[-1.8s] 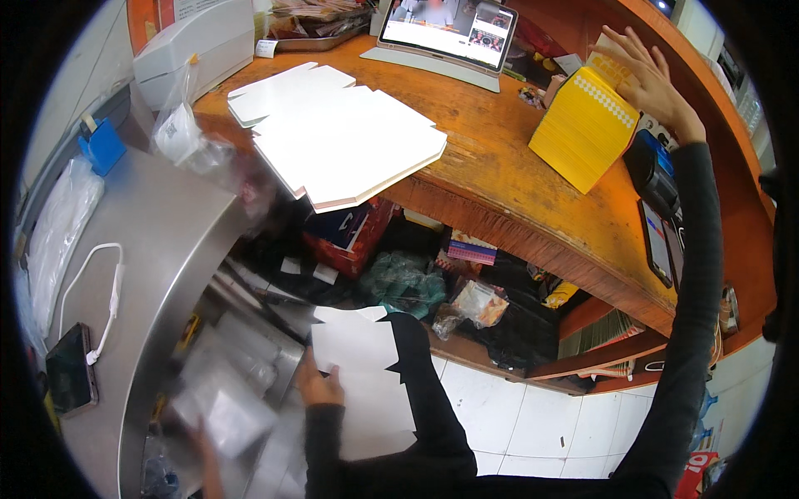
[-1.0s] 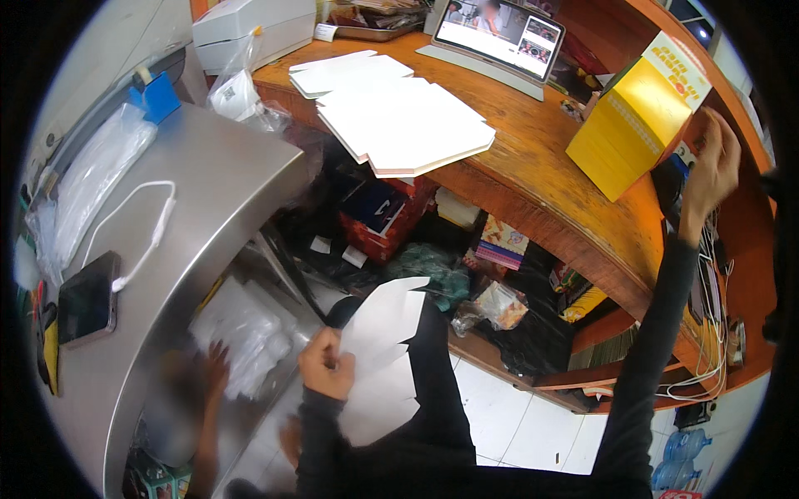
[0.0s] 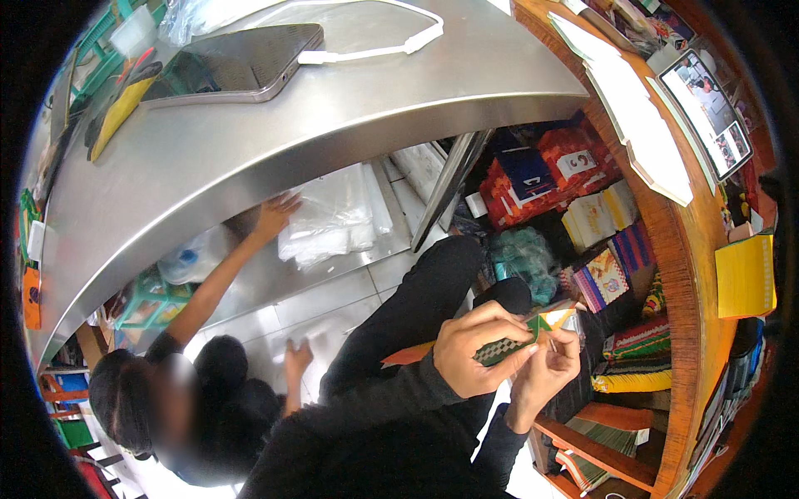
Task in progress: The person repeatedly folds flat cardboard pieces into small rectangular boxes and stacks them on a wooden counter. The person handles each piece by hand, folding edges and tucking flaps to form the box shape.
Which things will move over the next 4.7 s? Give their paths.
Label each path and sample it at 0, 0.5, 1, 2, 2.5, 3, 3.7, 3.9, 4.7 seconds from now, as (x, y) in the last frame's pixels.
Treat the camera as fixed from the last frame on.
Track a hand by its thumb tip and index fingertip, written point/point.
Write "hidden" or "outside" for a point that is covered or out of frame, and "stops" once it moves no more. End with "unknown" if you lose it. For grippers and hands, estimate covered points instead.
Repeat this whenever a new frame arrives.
printed cardboard box blank with yellow, green and orange sides: (522, 334) (530, 324) (549, 317) (534, 326) (539, 340) (530, 332) (539, 326) (523, 346) (519, 304)
left hand: (525, 349)/(524, 336) (503, 330)/(496, 326) (518, 341)/(531, 314) (503, 299)/(489, 258) (318, 241)/(328, 245) (269, 243)/(273, 244) (525, 348)/(530, 330) (515, 344)/(523, 334) (528, 366)/(533, 343)
right hand: (536, 332)/(546, 332) (494, 335)/(520, 322) (502, 340)/(524, 315) (570, 350)/(598, 338) (576, 359)/(596, 339) (565, 347)/(581, 333) (529, 370)/(543, 363) (529, 394)/(548, 376) (520, 362)/(543, 347)

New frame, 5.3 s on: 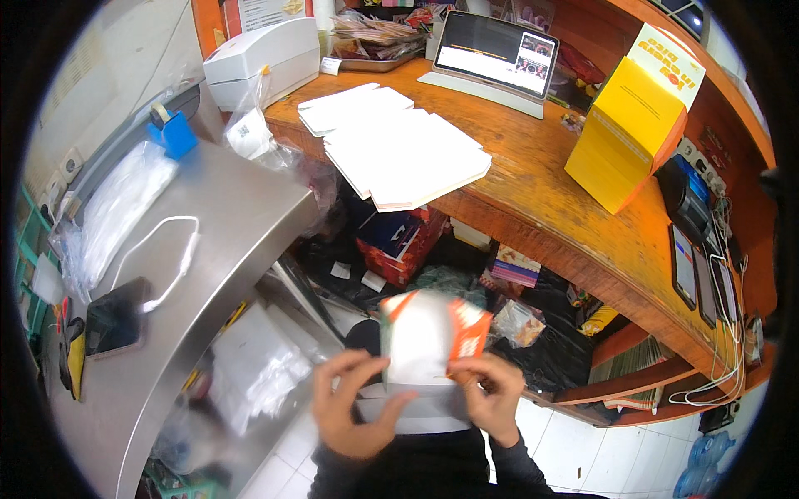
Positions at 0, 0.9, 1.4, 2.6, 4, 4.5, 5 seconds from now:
printed cardboard box blank with yellow, green and orange sides: (424, 356) (417, 347) (422, 325) (385, 371) (400, 342) (391, 317) (375, 332)
left hand: (398, 383)/(371, 354) (385, 398)/(391, 383) (398, 387)/(397, 371) (349, 365)/(337, 358) (368, 342)/(363, 346) (366, 328)/(360, 332) (358, 339)/(357, 341)
right hand: (456, 373)/(450, 358) (447, 362)/(493, 327) (437, 369)/(435, 356) (448, 369)/(434, 363) (529, 67)/(536, 52) outside (395, 360)/(393, 332)

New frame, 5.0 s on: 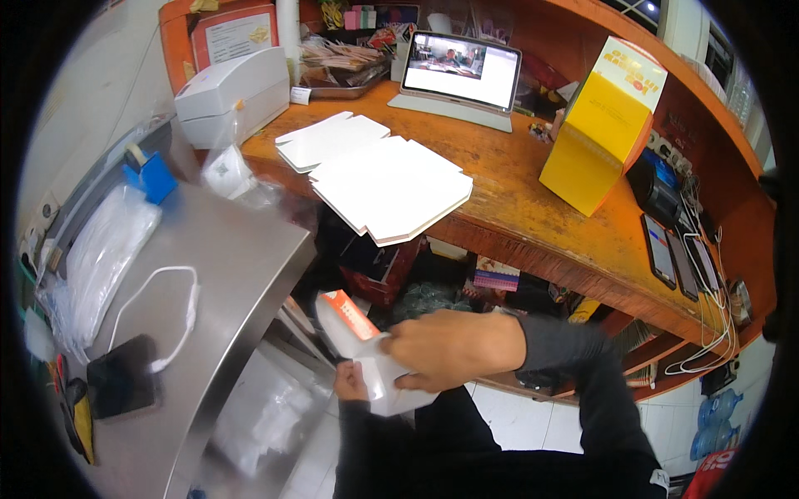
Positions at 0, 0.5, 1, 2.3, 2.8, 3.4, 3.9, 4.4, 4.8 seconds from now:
printed cardboard box blank with yellow, green and orange sides: (371, 356) (401, 379) (351, 379) (379, 383) (424, 392) (427, 370) (436, 376) (439, 363) (418, 370)
left hand: (356, 365)/(355, 367) (387, 379)/(366, 382) (401, 385)/(377, 365) (365, 380)/(359, 366) (444, 397)/(430, 363) (423, 395)/(426, 372) (399, 380)/(395, 377) (401, 389)/(395, 383) (367, 380)/(359, 389)
right hand: (407, 382)/(400, 356) (438, 373)/(434, 360) (425, 381)/(421, 363) (435, 393)/(420, 359) (443, 382)/(433, 371) (426, 375)/(433, 356) (415, 391)/(411, 365) (419, 393)/(409, 373) (420, 397)/(417, 370)

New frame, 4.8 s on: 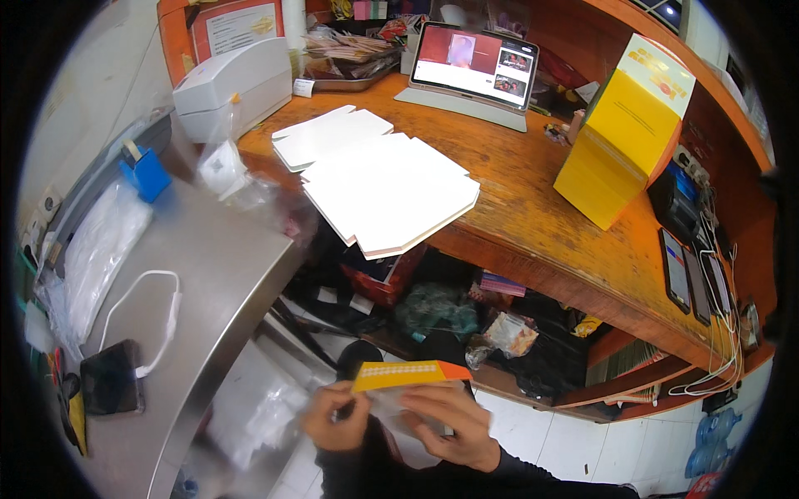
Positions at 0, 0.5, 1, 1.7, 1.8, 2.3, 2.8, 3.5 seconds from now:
printed cardboard box blank with yellow, green and orange sides: (409, 387) (410, 391) (363, 378) (364, 396) (353, 405) (400, 371) (365, 412) (636, 121)
left hand: (357, 391)/(348, 401) (411, 416)/(381, 390) (386, 411)/(372, 400) (418, 442)/(393, 410) (413, 431)/(388, 401) (425, 425)/(421, 414) (366, 398)/(369, 367) (358, 385)/(329, 355)
right hand: (408, 416)/(406, 390) (447, 399)/(440, 385) (418, 405)/(417, 386) (412, 435)/(409, 423) (412, 435)/(401, 420) (429, 392)/(427, 359) (398, 461)/(399, 379) (635, 181)/(651, 121)

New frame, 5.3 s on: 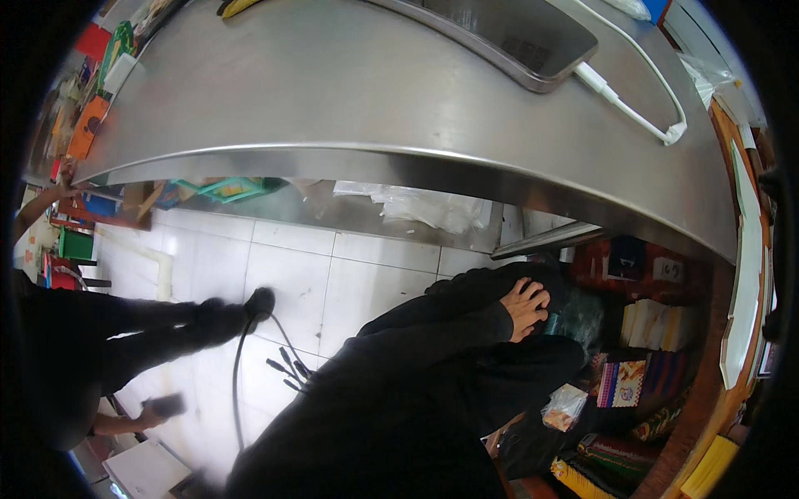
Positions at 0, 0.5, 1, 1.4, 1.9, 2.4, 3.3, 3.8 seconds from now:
left hand: (528, 329)/(541, 319) (527, 329)/(548, 316) (524, 325)/(544, 313) (522, 320)/(539, 309) (522, 312)/(553, 282) (520, 313)/(551, 280) stops

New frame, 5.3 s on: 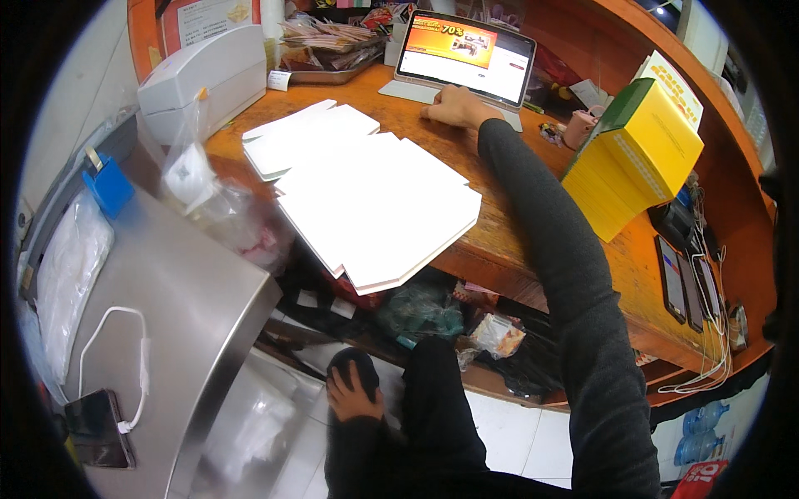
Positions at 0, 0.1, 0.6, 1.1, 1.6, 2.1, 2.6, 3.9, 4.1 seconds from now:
stack of flat white cardboard blanks: (366, 197) (366, 197) (366, 197) (360, 203) (358, 211) (395, 360) (391, 406) (424, 445) (413, 455)
left hand: (378, 392)/(350, 361) (378, 392)/(350, 362) (378, 391)/(351, 361) (377, 390)/(350, 360) (377, 389)/(350, 359) (319, 394)/(324, 365) (368, 399)/(339, 374) (383, 472)/(371, 449) (396, 497)/(393, 453)
right hand: (425, 115)/(438, 109) (423, 113)/(438, 106) (293, 155)/(344, 99) (320, 150)/(364, 123) (335, 122)/(373, 110) (441, 341)/(457, 307) (408, 377)/(432, 349) (456, 433)/(441, 408) (448, 448)/(440, 439)

